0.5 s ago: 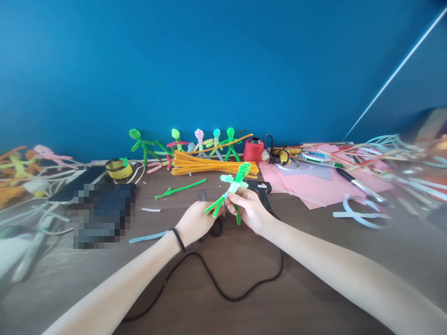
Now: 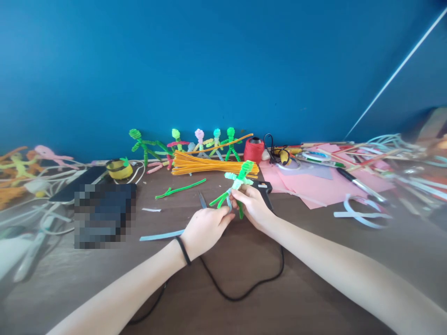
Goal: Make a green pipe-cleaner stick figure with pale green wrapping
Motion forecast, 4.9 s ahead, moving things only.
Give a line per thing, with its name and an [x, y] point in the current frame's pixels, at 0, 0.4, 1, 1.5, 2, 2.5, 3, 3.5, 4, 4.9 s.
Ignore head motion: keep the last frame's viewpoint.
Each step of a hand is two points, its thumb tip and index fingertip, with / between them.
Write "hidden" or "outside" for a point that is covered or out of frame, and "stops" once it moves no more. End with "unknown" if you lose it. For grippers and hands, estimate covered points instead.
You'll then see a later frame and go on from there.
green pipe-cleaner figure with pale green wrapping: [237, 184] [234, 187] [231, 191] [231, 191] [231, 191] [231, 193] [234, 191] [237, 187] [237, 186] [234, 191]
light blue pipe cleaner: [168, 234] [226, 203] [152, 268] [145, 279] [222, 201] [220, 205] [221, 202] [154, 240] [165, 241] [219, 200]
left hand: [231, 215]/[228, 224] [226, 212]/[226, 226] [212, 195]/[208, 208] [212, 201]/[211, 212] [220, 201]/[218, 205] [220, 201]/[218, 206] [220, 196]/[214, 208] [224, 203]/[222, 219] [233, 216]/[234, 221] [213, 195]/[212, 204]
right hand: [231, 190]/[233, 198] [229, 194]/[231, 200] [225, 199]/[229, 206] [225, 199]/[228, 206] [225, 199]/[227, 205] [221, 203]/[226, 213] [225, 199]/[228, 210] [228, 194]/[232, 201] [228, 193]/[234, 200] [225, 199]/[229, 205]

